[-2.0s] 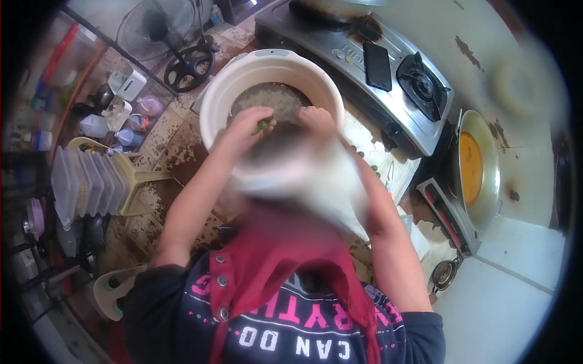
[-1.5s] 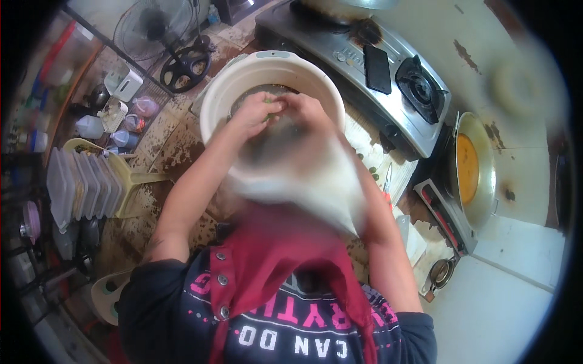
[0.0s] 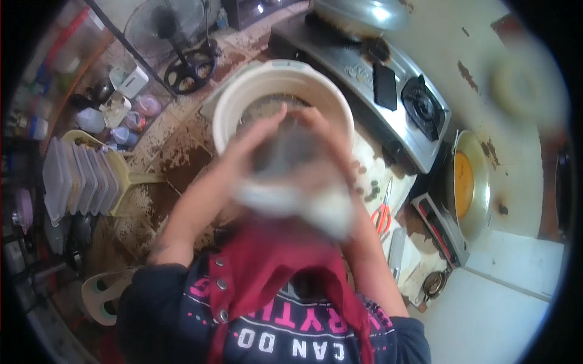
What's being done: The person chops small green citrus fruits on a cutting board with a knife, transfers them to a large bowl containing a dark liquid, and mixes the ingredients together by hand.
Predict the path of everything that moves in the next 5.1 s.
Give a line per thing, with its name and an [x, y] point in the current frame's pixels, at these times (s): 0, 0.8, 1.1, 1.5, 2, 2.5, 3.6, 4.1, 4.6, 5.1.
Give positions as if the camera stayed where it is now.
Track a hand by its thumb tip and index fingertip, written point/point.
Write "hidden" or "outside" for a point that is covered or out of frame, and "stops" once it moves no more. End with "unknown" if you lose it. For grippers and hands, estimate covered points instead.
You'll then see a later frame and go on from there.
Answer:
left hand: [293, 106]/[296, 118] [302, 112]/[306, 123] [282, 115]/[286, 120] [288, 114]/[293, 118] [296, 115]/[302, 121] [289, 122]/[291, 120] [302, 106]/[309, 113] [293, 121]/[295, 119] [293, 109]/[294, 111] [304, 105]/[303, 110]
right hand: [306, 122]/[302, 111] [306, 126]/[303, 121] [320, 125]/[322, 127] [321, 115]/[324, 118] [300, 123]/[299, 116] [317, 123]/[320, 122] [308, 119]/[310, 108] [316, 106]/[322, 110] [328, 101]/[327, 106] [314, 112]/[314, 105]

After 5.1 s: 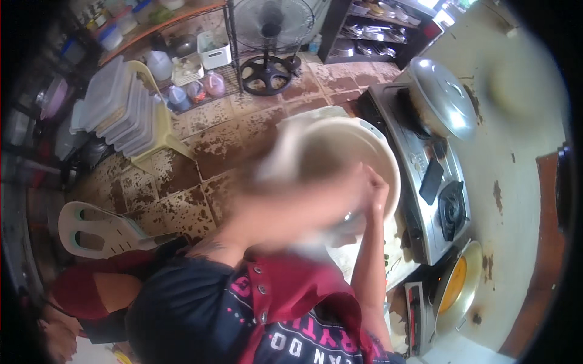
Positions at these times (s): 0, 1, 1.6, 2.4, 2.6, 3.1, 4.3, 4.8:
small green citrus fruit: hidden hidden hidden hidden hidden hidden [355, 177] [369, 197]
left hand: [356, 163]/[352, 167] [337, 160]/[336, 155] [330, 138]/[329, 134] [359, 249]/[362, 241] [349, 232]/[354, 221] [366, 240]/[368, 234] [351, 179]/[358, 172] [368, 198]/[372, 192]
right hand: [363, 173]/[364, 167] [373, 164]/[373, 170] [379, 224]/[374, 228] [338, 363]/[338, 361] [352, 332]/[353, 330] [368, 245]/[368, 241] [357, 195]/[355, 195] [347, 195]/[345, 193]

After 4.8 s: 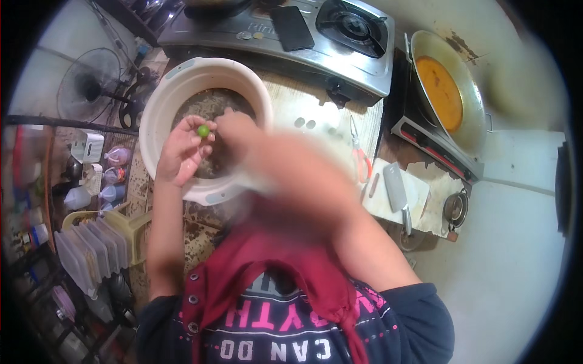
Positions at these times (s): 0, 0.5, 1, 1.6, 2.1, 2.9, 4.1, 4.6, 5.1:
small green citrus fruit: [203, 131] [260, 133] [305, 138] [260, 145] [217, 143] hidden [202, 120] [330, 172] [395, 205]
left hand: [199, 136]/[203, 123] [299, 134]/[295, 130] [301, 140]/[309, 133] [258, 150]/[259, 136] [209, 152]/[208, 141] [194, 128]/[188, 127] [199, 110]/[208, 118] [338, 180]/[342, 168] [397, 200]/[395, 200]
right hand: [226, 132]/[225, 130] [238, 109]/[237, 110] [288, 86]/[294, 94] [332, 109]/[334, 104] [303, 100]/[303, 96] [225, 114]/[228, 115] [223, 91]/[218, 101] [401, 187]/[396, 188] [453, 254]/[451, 255]

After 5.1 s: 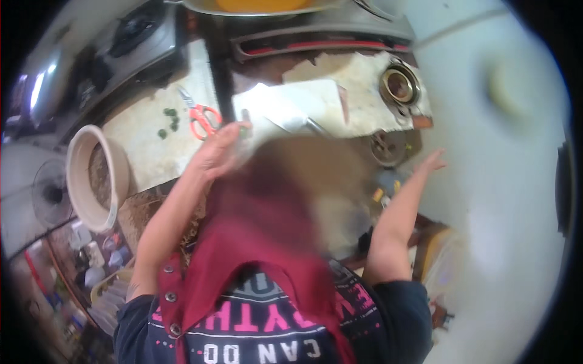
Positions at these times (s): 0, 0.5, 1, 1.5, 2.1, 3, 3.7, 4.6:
steel kitchen cleaver: [285, 111] [278, 109] [278, 109] [263, 104] [269, 109] [271, 107] [272, 106] [266, 114]
small green citrus fruit: [168, 112] [168, 112] [168, 112] [168, 112] [168, 112] [166, 112] [246, 111] hidden
left hand: [235, 127]/[246, 127] [261, 136]/[264, 128] [265, 126]/[264, 121] [260, 125]/[263, 119] [166, 135]/[157, 129] [166, 118]/[167, 106] [242, 117]/[247, 107] [264, 129]/[264, 122]
right hand: [432, 145]/[432, 149] [312, 134]/[316, 124] [300, 146]/[304, 145] [286, 142]/[286, 140] [283, 135]/[289, 136] [285, 134]/[291, 135] [285, 134]/[291, 134] [292, 154]/[292, 150]

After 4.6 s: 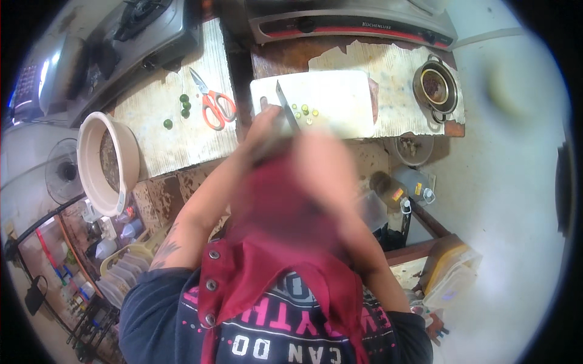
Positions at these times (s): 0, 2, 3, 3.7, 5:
small green citrus fruit: [185, 113] [271, 120] [278, 120] hidden hidden
left hand: [284, 120]/[285, 112] [281, 121]/[281, 114] [281, 126]/[280, 116] [191, 102]/[182, 102] [285, 126]/[284, 120]
right hand: [312, 154]/[312, 149] [306, 139]/[311, 141] [298, 135]/[303, 135] [298, 131]/[305, 131] [307, 148]/[309, 146]

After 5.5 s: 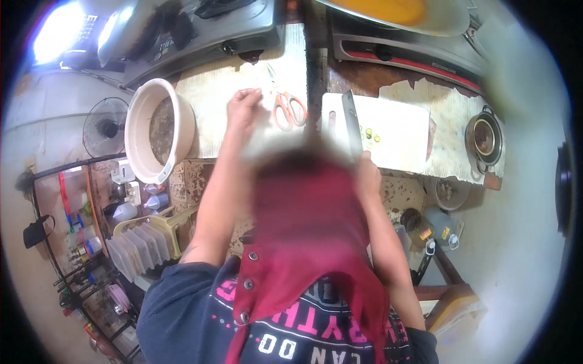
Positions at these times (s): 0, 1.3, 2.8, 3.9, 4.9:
steel kitchen cleaver: [352, 126] [362, 131] [352, 117] [336, 125] [336, 125]
small green citrus fruit: [233, 112] [233, 112] [233, 112] [193, 96] hidden
left hand: [258, 93]/[255, 93] [345, 142]/[345, 134] [343, 141]/[343, 133] [138, 157]/[142, 149] [148, 132]/[151, 132]
right hand: [359, 158]/[363, 161] [373, 174]/[377, 176] [365, 155]/[367, 156] [192, 103]/[193, 92] [155, 119]/[160, 121]

